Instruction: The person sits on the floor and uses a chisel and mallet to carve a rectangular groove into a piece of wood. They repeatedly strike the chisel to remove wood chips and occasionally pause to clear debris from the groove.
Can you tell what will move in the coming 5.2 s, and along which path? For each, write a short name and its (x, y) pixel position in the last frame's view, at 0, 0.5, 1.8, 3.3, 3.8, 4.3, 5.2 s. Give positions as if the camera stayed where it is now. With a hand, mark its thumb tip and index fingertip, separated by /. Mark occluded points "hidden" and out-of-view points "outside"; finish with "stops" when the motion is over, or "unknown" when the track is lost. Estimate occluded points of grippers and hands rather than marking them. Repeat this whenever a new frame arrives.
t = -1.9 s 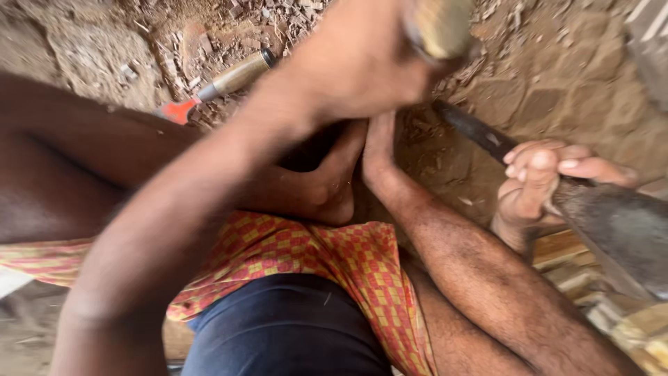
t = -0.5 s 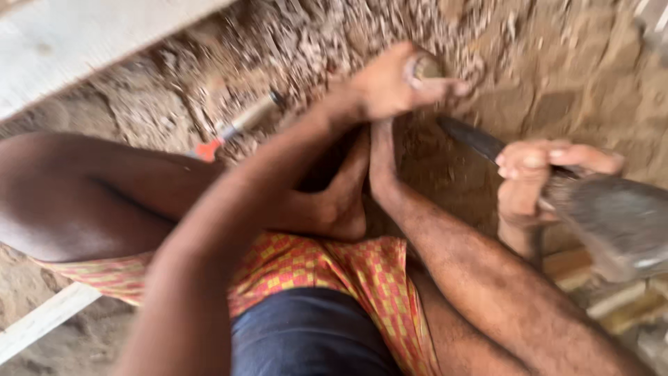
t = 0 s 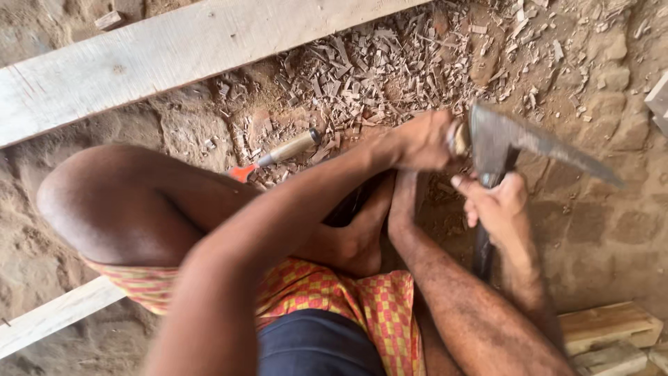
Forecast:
chisel with yellow wooden handle: (451, 140) (373, 190) hidden hidden (299, 160) stops
adze hammer with dark handle: (497, 162) (531, 208) hidden hidden hidden hidden (540, 355)
left hand: (457, 164)/(455, 153) (414, 197)/(403, 192) (348, 136)/(317, 95) (351, 128)/(357, 105) unknown
right hand: (457, 180)/(466, 185) (493, 198)/(510, 185) outside (653, 2)/outside (602, 213)/(586, 206) outside (517, 225)/(461, 151)

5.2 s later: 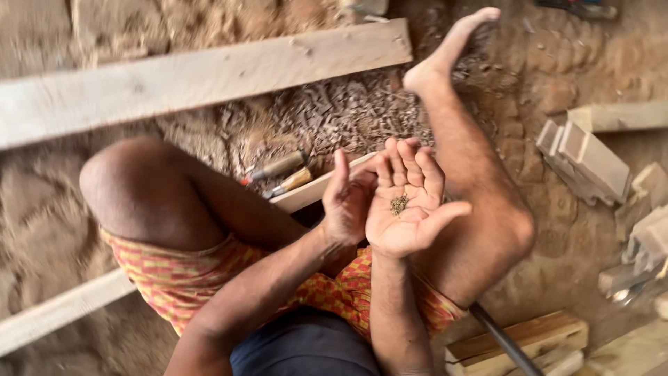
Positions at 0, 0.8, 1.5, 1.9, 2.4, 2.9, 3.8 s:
left hand: (332, 148)/(406, 140) (377, 176)/(389, 132) (347, 165)/(390, 131) (302, 141)/(366, 114) (308, 170)/(389, 130) (300, 158)/(383, 126) (309, 140)/(366, 136)
right hand: (466, 211)/(423, 158) (440, 209)/(455, 134) (456, 230)/(498, 151) (351, 247)/(360, 214) (363, 229)/(380, 183) (358, 226)/(368, 183) (343, 188)/(342, 189)

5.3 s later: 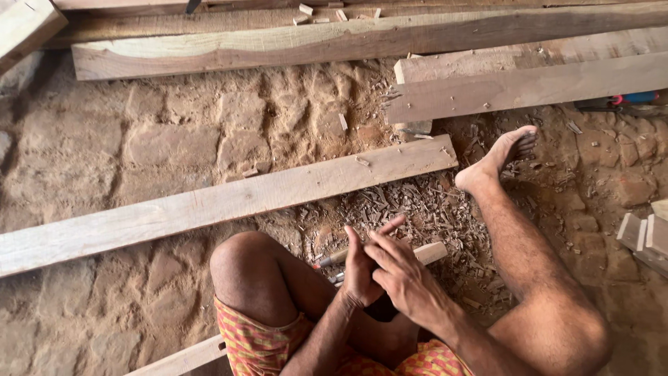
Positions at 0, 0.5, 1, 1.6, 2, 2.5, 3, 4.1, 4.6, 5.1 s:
left hand: (338, 230)/(397, 219) (329, 229)/(387, 214) (349, 160)/(389, 169) (381, 204)/(389, 202) (376, 210)/(381, 208) (389, 228)/(388, 229) (378, 205)/(385, 202) (379, 217)/(386, 217) (383, 215)/(389, 217) (382, 213)/(387, 211)
right hand: (379, 271)/(372, 254) (367, 268)/(358, 248) (383, 196)/(380, 190) (396, 202)/(391, 191) (389, 210)/(386, 208) (390, 224)/(397, 220) (386, 204)/(386, 199) (383, 216)/(388, 214) (388, 218)/(390, 213) (396, 217)/(393, 208)

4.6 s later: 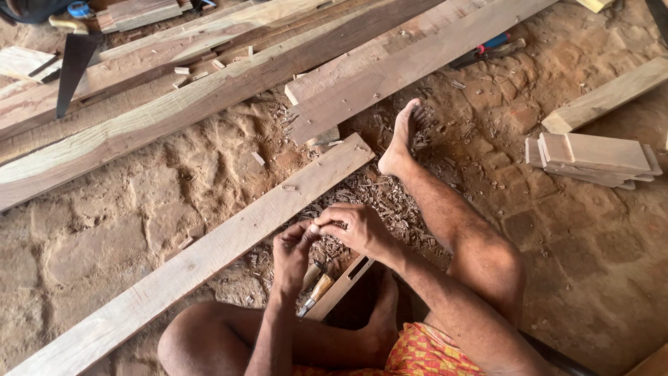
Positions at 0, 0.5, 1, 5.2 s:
left hand: (317, 230)/(323, 229) (315, 228)/(319, 224) (317, 227)/(323, 217) (373, 271)/(369, 250)

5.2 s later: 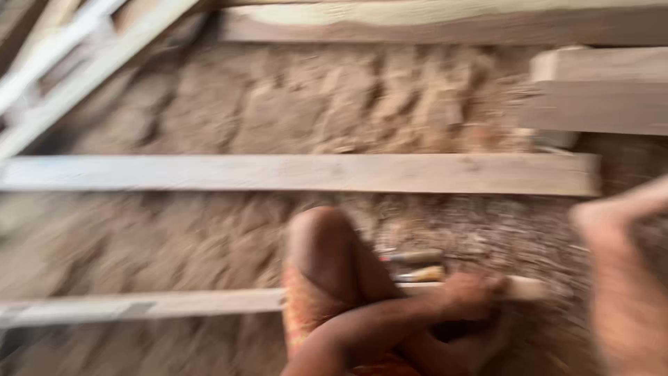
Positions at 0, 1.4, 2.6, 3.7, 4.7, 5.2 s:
chisel with black cap and orange blade: (411, 258) (411, 258) (411, 258) (481, 240) (584, 292) (586, 312)
left hand: (492, 304)/(502, 282) (533, 303)/(526, 281) (483, 276)/(471, 284) (482, 250)/(482, 235) (626, 333)/(581, 316) (632, 361)/(589, 335)

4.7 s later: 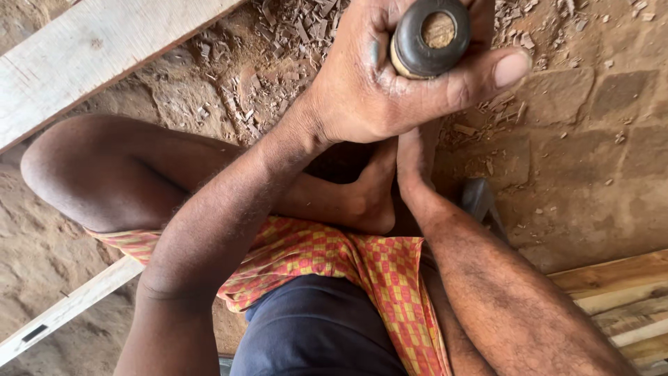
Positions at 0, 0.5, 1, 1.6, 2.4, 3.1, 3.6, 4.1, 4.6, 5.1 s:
chisel with black cap and orange blade: (428, 42) (445, 73) (472, 72) (483, 101) (457, 8) outside (452, 115) (540, 65) (436, 147) (477, 117)
adze hammer with dark handle: (480, 204) (478, 202) (656, 209) (654, 226) (666, 166) outside (640, 107) outside (610, 123) outside
left hand: (502, 76)/(442, 82) (514, 111)/(461, 101) (550, 99)/(495, 85) (545, 125)/(490, 111) (495, 83)/(496, 63) outside/(523, 3) (491, 131)/(478, 123) (571, 73)/(564, 65) (448, 151)/(452, 138) (510, 123)/(475, 115)
right hand: (405, 107)/(402, 98) (403, 109)/(410, 100) outside/(644, 181) (583, 258)/(581, 223) (589, 234)/(611, 180) (619, 223)/outside (549, 196)/(586, 165) (663, 244)/outside (520, 186)/(542, 170) (632, 266)/(643, 216)

